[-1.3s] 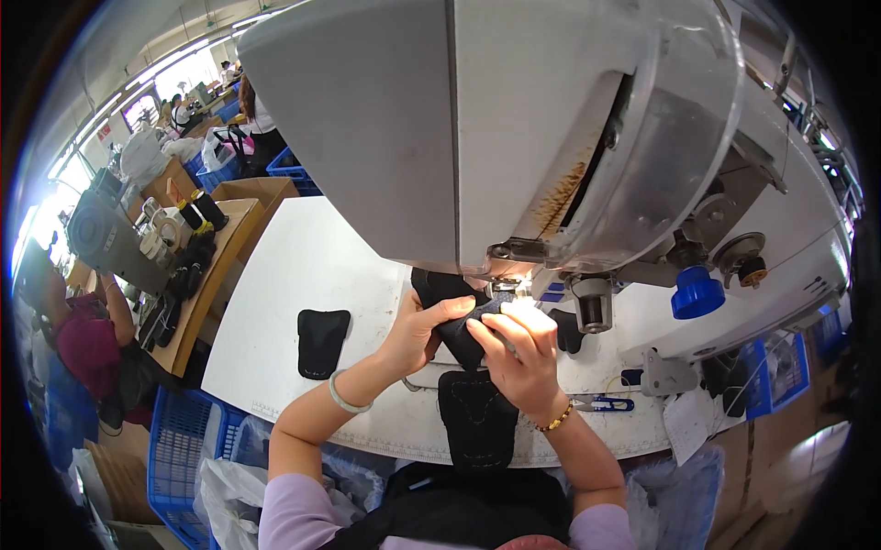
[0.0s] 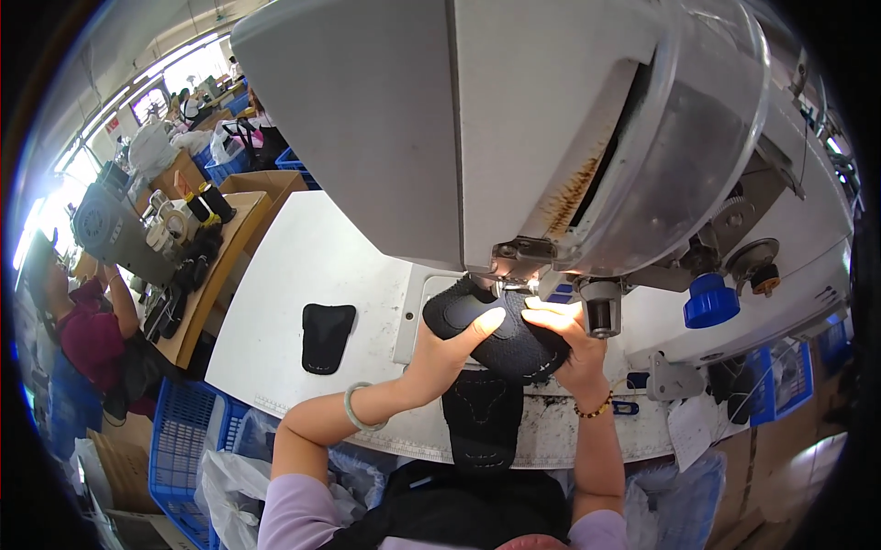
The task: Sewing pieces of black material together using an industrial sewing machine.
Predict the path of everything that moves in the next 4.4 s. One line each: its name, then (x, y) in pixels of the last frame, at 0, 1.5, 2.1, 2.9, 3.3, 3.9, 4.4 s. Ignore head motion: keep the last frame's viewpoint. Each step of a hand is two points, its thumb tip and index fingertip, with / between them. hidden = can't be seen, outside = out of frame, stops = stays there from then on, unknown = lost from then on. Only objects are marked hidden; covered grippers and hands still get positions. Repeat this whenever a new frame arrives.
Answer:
black mesh panel with stitched patch: (498, 327) (411, 280) (330, 344) stops
black mesh panel with white markings: (483, 418) (483, 418) (474, 421) (484, 393) (487, 387) (488, 372) (469, 372)
small black T-shaped patch: hidden (572, 326) (482, 397) (493, 369) (495, 359) (488, 344) (465, 332)
left hand: (495, 316)/(495, 303) (390, 257)/(400, 253) (449, 388)/(447, 360) (484, 363)/(490, 356) (491, 360)/(498, 359) (479, 337)/(490, 337) (453, 325)/(459, 326)
right hand: (533, 337)/(531, 318) (574, 336)/(589, 327) (506, 395)/(513, 390) (505, 382)/(523, 375) (511, 360)/(527, 367) (522, 375)/(501, 373) (491, 388)/(475, 357)

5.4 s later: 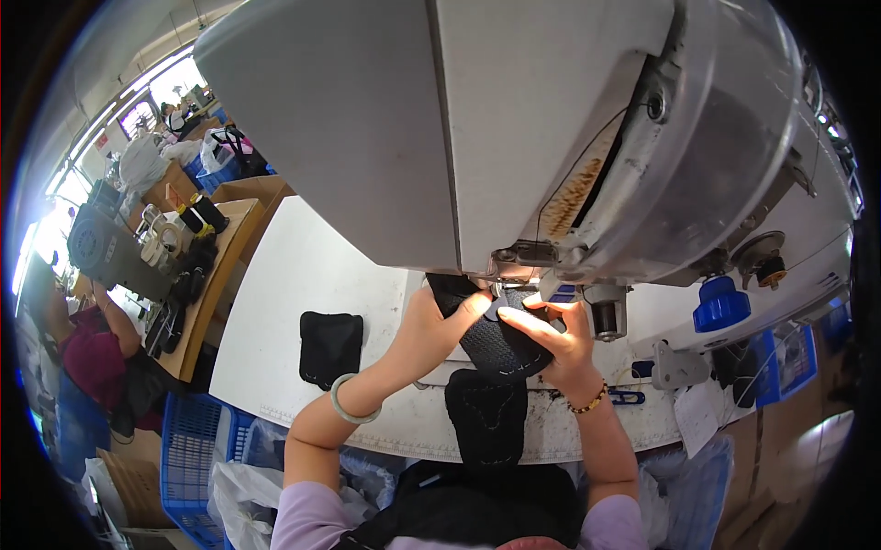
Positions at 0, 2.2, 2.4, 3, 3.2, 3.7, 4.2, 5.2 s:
black mesh panel with white markings: (493, 324) (487, 306) (482, 305) (481, 314) (478, 315) (484, 311) (496, 320) (484, 302)
small black T-shaped patch: (490, 302) (461, 311) (458, 311) (483, 319) (481, 319) (488, 311) (506, 320) hidden
left hand: (477, 293)/(481, 291) (447, 295)/(460, 286) (460, 281)/(467, 274) (481, 310)/(484, 297) (476, 303)/(479, 295) (456, 342)/(476, 322) (485, 349)/(504, 330) (460, 301)/(472, 287)
right hand: (509, 342)/(504, 310) (554, 279)/(558, 267) (551, 282)/(555, 274) (556, 313)/(573, 296) (510, 343)/(534, 321) (526, 334)/(518, 326) (532, 343)/(525, 339) (513, 327)/(511, 312)

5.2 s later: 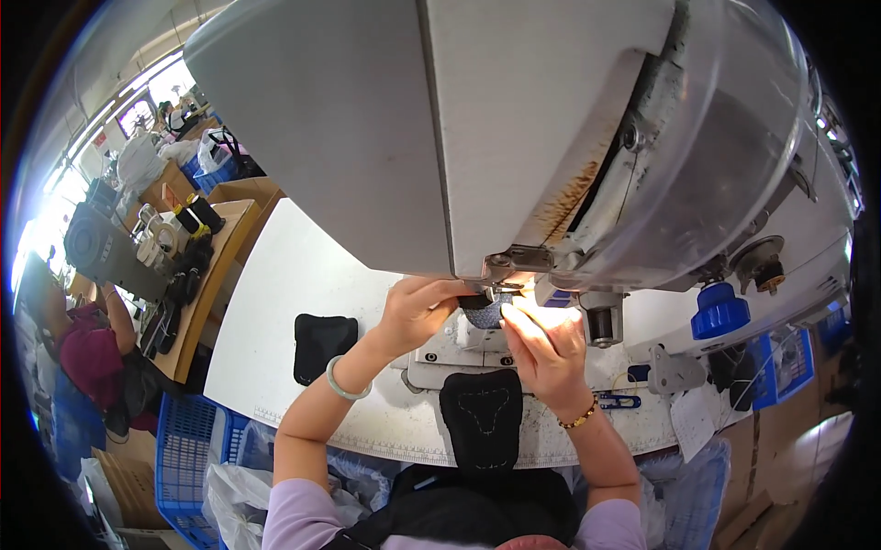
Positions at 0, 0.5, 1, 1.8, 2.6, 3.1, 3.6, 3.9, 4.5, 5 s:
black mesh panel with white markings: (480, 305) (486, 305) (490, 305) (488, 303) (489, 323) (493, 311) (486, 309) (474, 298) (458, 316) (468, 328)
small black T-shaped patch: hidden hidden hidden hidden (500, 315) (498, 307) hidden hidden hidden (482, 312)
left hand: (455, 304)/(468, 290) (459, 303)/(471, 293) (453, 312)/(471, 302) (462, 332)/(467, 315) (465, 347)/(489, 315) (467, 326)/(482, 302) (457, 316)/(466, 295) (459, 260)/(458, 238) (462, 287)/(475, 274) (463, 303)/(474, 297)
right hand: (509, 330)/(507, 316) (511, 329)/(513, 313) (498, 339)/(494, 327) (513, 322)/(511, 303) (519, 359)/(512, 358) (514, 346)/(506, 337) (506, 333)/(502, 319) (508, 328)/(506, 309) (496, 339)/(488, 322) (496, 350)/(477, 334)

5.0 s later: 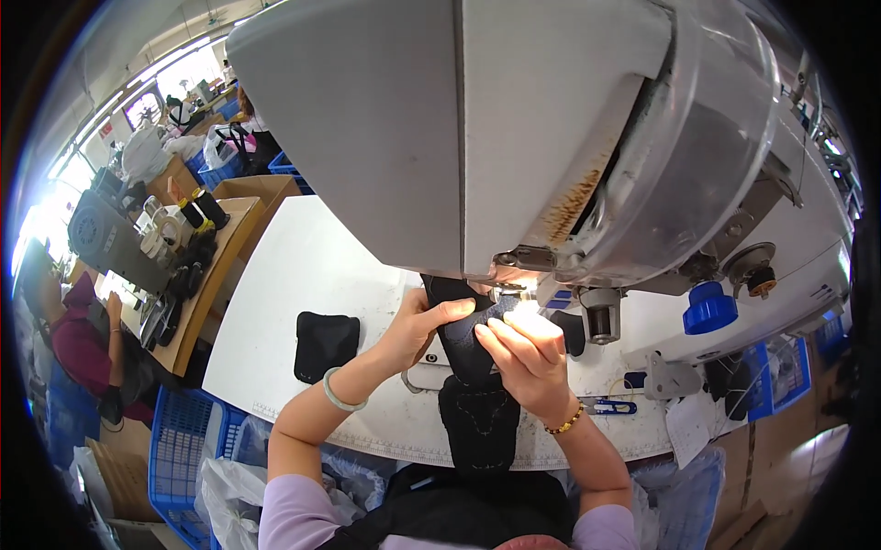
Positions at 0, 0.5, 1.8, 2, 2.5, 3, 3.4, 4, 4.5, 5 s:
black mesh panel with white markings: (471, 327) (483, 331) (487, 328) (486, 327) (485, 320) (326, 351) stops
small black T-shaped patch: (485, 312) (489, 315) (486, 309) (483, 304) (479, 296) (328, 339) stops
black mesh panel with white markings: (479, 422) (479, 422) (479, 422) (479, 422) (479, 422) (479, 422) (480, 419) (485, 402) (487, 380) (485, 376)
small black T-shaped patch: (570, 330) (570, 330) (570, 330) (570, 330) (570, 330) (565, 324) (480, 404) (496, 381) (496, 357) (491, 353)
left hand: (466, 303)/(476, 298) (464, 308)/(471, 296) (473, 297)/(479, 292) (465, 294)/(476, 287) (455, 280)/(467, 277) (314, 338)/(297, 326) (456, 412)/(453, 384) (472, 374)/(475, 362) (491, 360)/(500, 354) (486, 360)/(497, 355)
right hand: (496, 351)/(478, 334) (511, 354)/(492, 338) (536, 343)/(522, 327) (537, 339)/(524, 326) (598, 289)/(603, 278) (572, 335)/(579, 334) (489, 418)/(495, 418) (487, 404)/(490, 404) (509, 364)/(526, 368) (500, 358)/(517, 364)

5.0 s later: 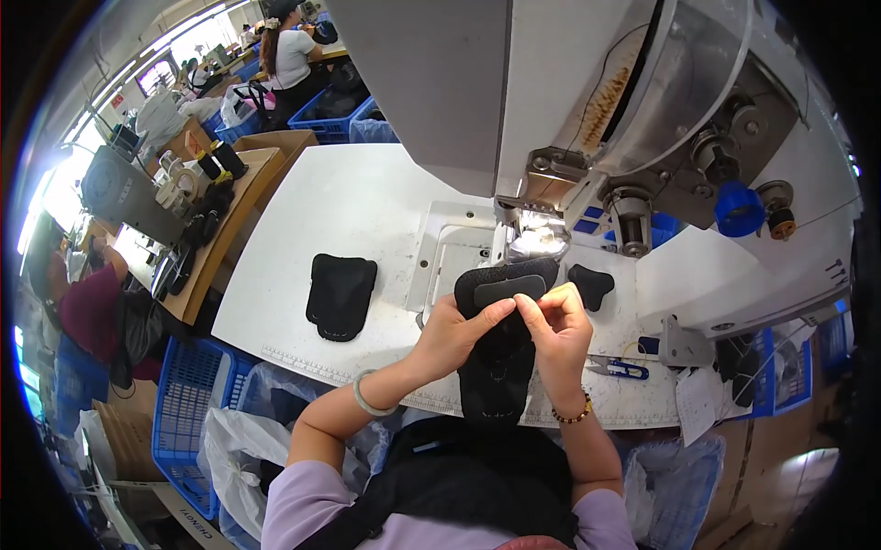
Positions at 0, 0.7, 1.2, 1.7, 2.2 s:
black mesh panel with white markings: (502, 316) (498, 302) (505, 265) stops
small black T-shaped patch: (509, 296) (495, 270) (501, 239) stops
left hand: (505, 300)/(515, 298) (487, 273)/(497, 269) (491, 225)/(505, 227) (493, 225)/(504, 229) (506, 242)/(511, 235)
right hand: (518, 302)/(535, 310) (521, 323)/(508, 309) (519, 289)/(521, 254) (519, 294)/(516, 255) (536, 293)/(525, 259)

